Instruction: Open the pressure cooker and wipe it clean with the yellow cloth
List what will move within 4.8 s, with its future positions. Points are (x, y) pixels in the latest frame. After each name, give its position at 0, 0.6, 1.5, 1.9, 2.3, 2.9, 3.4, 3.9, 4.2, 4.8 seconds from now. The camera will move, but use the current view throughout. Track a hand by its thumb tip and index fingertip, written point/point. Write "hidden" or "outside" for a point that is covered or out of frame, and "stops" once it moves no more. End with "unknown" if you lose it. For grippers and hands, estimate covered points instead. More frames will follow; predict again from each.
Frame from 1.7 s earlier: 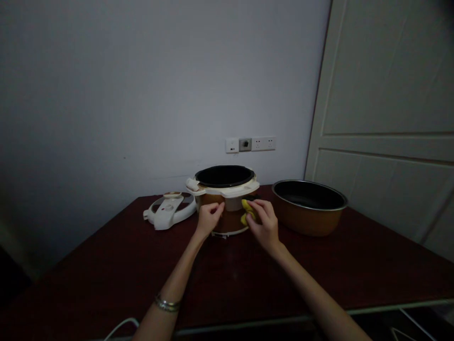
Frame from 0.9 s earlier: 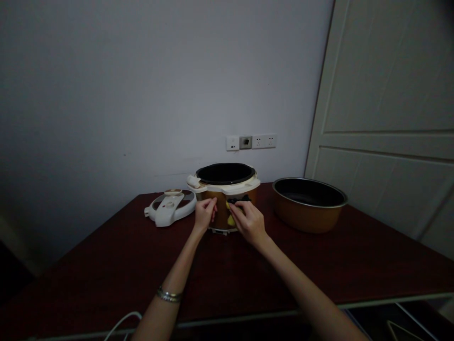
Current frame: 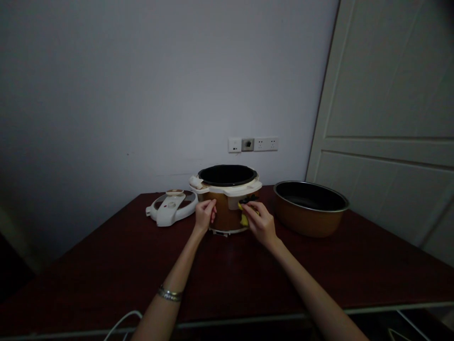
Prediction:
yellow cloth: (244, 213) (240, 232) (224, 239) (235, 244) (236, 245) (251, 256) (246, 273) (228, 246) (240, 248) (240, 251)
left hand: (216, 200)/(215, 212) (193, 198)/(196, 204) (200, 211)/(202, 197) (201, 210)/(203, 197) (201, 208)/(202, 197) (202, 211)/(200, 194) stops
right hand: (249, 212)/(241, 204) (242, 233)/(233, 226) (220, 239)/(213, 236) (229, 241)/(223, 237) (229, 242)/(226, 237) (236, 252)/(238, 249) (237, 276)/(231, 264) (217, 243)/(214, 241) (228, 244)/(226, 243) (231, 244)/(231, 244)

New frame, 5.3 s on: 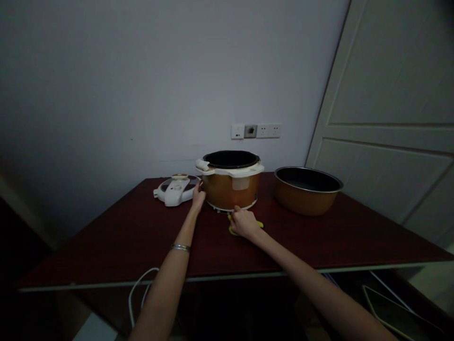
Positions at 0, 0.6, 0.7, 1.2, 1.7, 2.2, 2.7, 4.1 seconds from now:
yellow cloth: (242, 224) (243, 225) (246, 229) (234, 219) (254, 220) (250, 218) (245, 222) (265, 207)
right hand: (233, 219)/(234, 220) (235, 219)/(236, 220) (237, 220)/(238, 221) (220, 217)/(219, 217) (252, 220)/(253, 214) (249, 212)/(251, 213) (243, 217)/(244, 217) (260, 200)/(260, 201)

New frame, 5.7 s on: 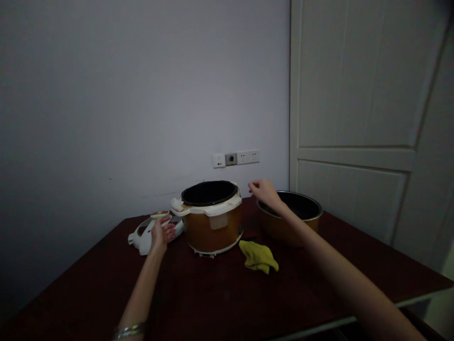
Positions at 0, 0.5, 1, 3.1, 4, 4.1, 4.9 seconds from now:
yellow cloth: (259, 257) (259, 257) (259, 257) (247, 251) (250, 251) (251, 251) (240, 203)
left hand: (166, 220)/(171, 217) (172, 203)/(185, 208) (167, 199)/(180, 203) (172, 230)/(182, 226) (174, 232)/(179, 230) (174, 232)/(179, 230) (181, 221)/(186, 216)
right hand: (248, 186)/(249, 194) (236, 175)/(235, 177) (238, 176)/(236, 179) (248, 260)/(243, 254) (255, 259)/(245, 244) (254, 254)/(246, 241) (237, 204)/(243, 195)

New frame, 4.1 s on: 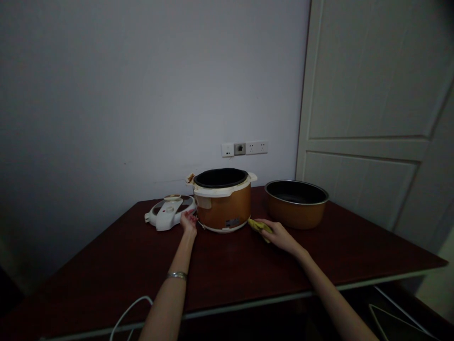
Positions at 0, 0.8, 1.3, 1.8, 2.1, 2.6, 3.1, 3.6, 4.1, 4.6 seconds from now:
yellow cloth: (260, 228) (250, 186) (236, 205) (243, 199) (247, 196) (243, 202) (238, 203) (246, 199) (254, 200) (249, 197)
left hand: (187, 212)/(192, 210) (193, 202)/(197, 198) stops
right hand: (262, 231)/(254, 221) (248, 187)/(253, 180) (233, 215)/(228, 199) (243, 208)/(241, 193) (246, 205)/(245, 189) (240, 210)/(235, 195) (235, 210)/(232, 195) (242, 206)/(243, 190) (254, 195)/(249, 196) (255, 193)/(249, 188)

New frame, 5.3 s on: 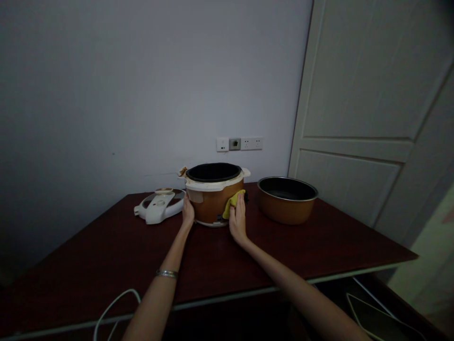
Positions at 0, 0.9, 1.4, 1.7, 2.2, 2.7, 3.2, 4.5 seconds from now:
yellow cloth: (233, 203) (220, 221) (219, 213) (225, 208) (224, 211) (221, 217) (218, 208) (215, 227)
left hand: (186, 197)/(188, 192) (185, 198)/(189, 193) (185, 198)/(190, 193) (174, 198)/(181, 197) (195, 195)/(189, 201) (202, 199)/(190, 197) (189, 191)/(192, 196) (183, 188)/(188, 198)
right hand: (233, 207)/(240, 193) (220, 236)/(207, 226) (217, 226)/(204, 223) (227, 218)/(214, 217) (224, 224)/(214, 220) (220, 229)/(209, 225) (214, 219)/(202, 212) (218, 227)/(211, 218)

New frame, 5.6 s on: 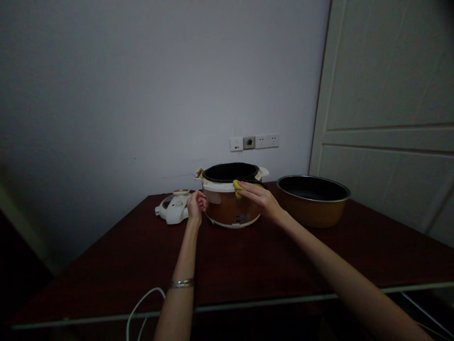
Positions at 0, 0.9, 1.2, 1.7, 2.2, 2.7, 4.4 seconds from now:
yellow cloth: (239, 189) (241, 189) (227, 192) (263, 198) (269, 192) (244, 221) hidden
right hand: (249, 197)/(236, 192) (242, 196)/(236, 190) (227, 197)/(222, 193) (260, 189)/(259, 182) (268, 193)/(269, 187) (239, 234)/(234, 232) unknown

